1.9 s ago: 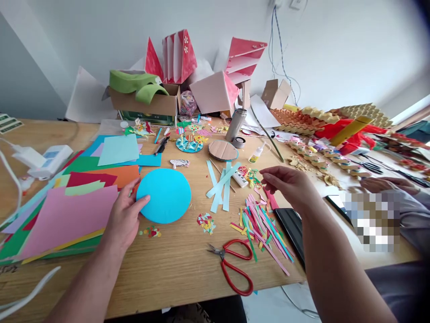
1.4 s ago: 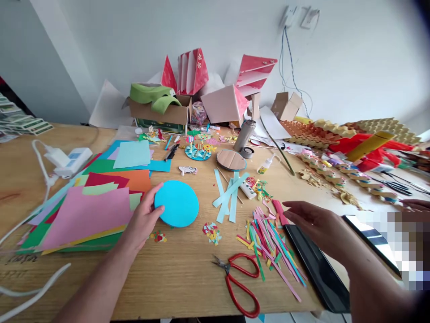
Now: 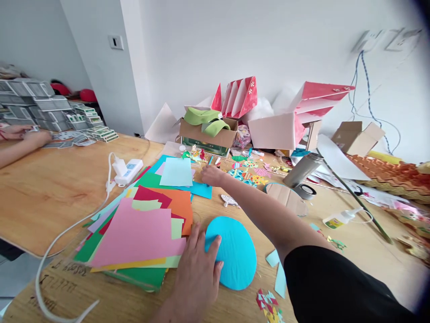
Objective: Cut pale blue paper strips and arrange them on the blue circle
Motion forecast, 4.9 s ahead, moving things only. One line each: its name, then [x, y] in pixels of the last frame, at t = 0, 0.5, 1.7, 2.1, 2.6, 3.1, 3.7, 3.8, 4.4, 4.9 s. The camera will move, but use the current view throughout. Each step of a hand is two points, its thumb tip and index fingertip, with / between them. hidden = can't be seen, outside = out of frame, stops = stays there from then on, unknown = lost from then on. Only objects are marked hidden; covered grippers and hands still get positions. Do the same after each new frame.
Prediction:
blue paper circle: [230, 252] [230, 252] [230, 252] [230, 252] [230, 252] [230, 252] [230, 252] [233, 251] [230, 230] [222, 232]
ballpoint pen: [216, 162] [225, 175] [253, 238] [249, 226] [260, 249] [268, 228] [268, 238] [265, 239] [284, 237] [294, 266]
left hand: [218, 261]/[220, 238] [217, 260]/[218, 238] [219, 271]/[215, 235] [221, 265]/[214, 238] [228, 276]/[217, 236] [227, 272]/[221, 240] [228, 267]/[221, 242] [226, 269]/[219, 239] [219, 240]/[201, 207] [216, 237]/[213, 220]
right hand: [206, 179]/[206, 182] [228, 170]/[227, 171] [260, 257]/[248, 254] [254, 240]/[244, 238] [262, 256]/[252, 252] [267, 227]/[260, 233] [259, 229]/[252, 226] [258, 230]/[251, 226] [278, 233]/[267, 225] [291, 261]/[267, 243]

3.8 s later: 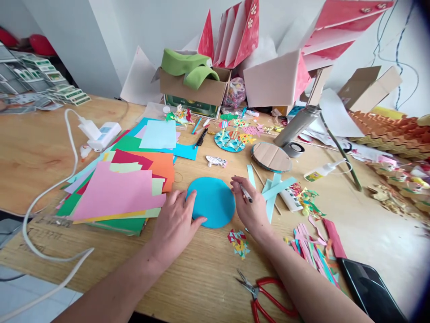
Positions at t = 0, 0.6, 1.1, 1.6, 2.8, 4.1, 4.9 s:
blue paper circle: [210, 202] [202, 182] [194, 184] [197, 188] [197, 189] hidden [197, 189]
ballpoint pen: [244, 191] [260, 188] [264, 213] [233, 211] stops
left hand: [203, 216]/[198, 193] [190, 190]/[176, 164] [186, 188]/[187, 175] [190, 191]/[193, 179] [191, 193]/[194, 180] unknown
right hand: [235, 183]/[230, 181] [248, 181]/[240, 175] [252, 201]/[233, 189] [219, 210]/[219, 205] stops

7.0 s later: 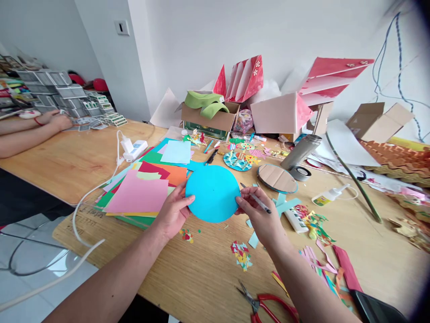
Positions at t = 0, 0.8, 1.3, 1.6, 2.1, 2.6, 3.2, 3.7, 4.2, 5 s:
blue paper circle: [213, 193] [212, 187] [215, 209] [217, 213] stops
ballpoint pen: [256, 198] [256, 202] [292, 189] [321, 194] [321, 246] [292, 272] [281, 269] stops
pale blue paper strip: [288, 205] [288, 205] [288, 205] [288, 205] [288, 205] [288, 205] [288, 205] [273, 215] [271, 214] [232, 211]
left hand: [198, 195]/[196, 179] [195, 194]/[193, 177] [203, 202]/[199, 186] [207, 208]/[201, 188] [207, 214]/[205, 190] [207, 213]/[208, 195] [206, 213]/[207, 198] [205, 212]/[208, 199] [204, 216]/[207, 202] [207, 224]/[210, 209]
right hand: [235, 196]/[242, 195] [232, 199]/[242, 198] [264, 183]/[271, 181] [282, 190]/[281, 187] [305, 238]/[283, 230] [302, 265]/[287, 259] [286, 215]/[283, 216] [279, 210]/[275, 211] [282, 207]/[279, 213] [242, 186]/[242, 189]

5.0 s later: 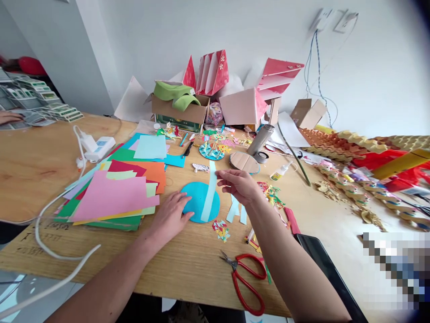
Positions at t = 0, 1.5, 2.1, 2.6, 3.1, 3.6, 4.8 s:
pale blue paper strip: [210, 191] [198, 192] stops
pale blue paper strip: [243, 209] [243, 209] [243, 209] [243, 209] [243, 209] [243, 209] [245, 199]
left hand: [190, 211]/[192, 198] [191, 216]/[201, 216] [190, 217]/[200, 216] [189, 217]/[199, 215] stops
right hand: [217, 172]/[217, 175] [210, 191]/[197, 190] [208, 196]/[196, 194] [194, 168]/[193, 169] [196, 157]/[196, 152] [202, 167]/[199, 166] [245, 189]/[250, 196]

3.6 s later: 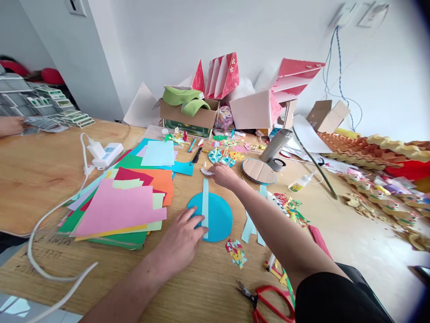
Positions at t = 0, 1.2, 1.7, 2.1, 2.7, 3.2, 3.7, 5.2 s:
pale blue paper strip: [262, 211] [261, 214] [265, 214] [244, 208] [215, 208] [216, 208] [217, 206] [216, 212]
left hand: [197, 233]/[208, 232] [197, 230]/[206, 232] [198, 230]/[206, 232] [198, 230]/[205, 231] [199, 231]/[205, 232] [199, 231]/[205, 231] [200, 231]/[206, 222] [203, 233]/[207, 226]
right hand: [212, 175]/[208, 173] [261, 202]/[266, 210] [264, 201]/[268, 209] [245, 192]/[255, 198] [217, 193]/[222, 196] [217, 236]/[214, 206] [216, 228]/[215, 204] [214, 239]/[214, 213]

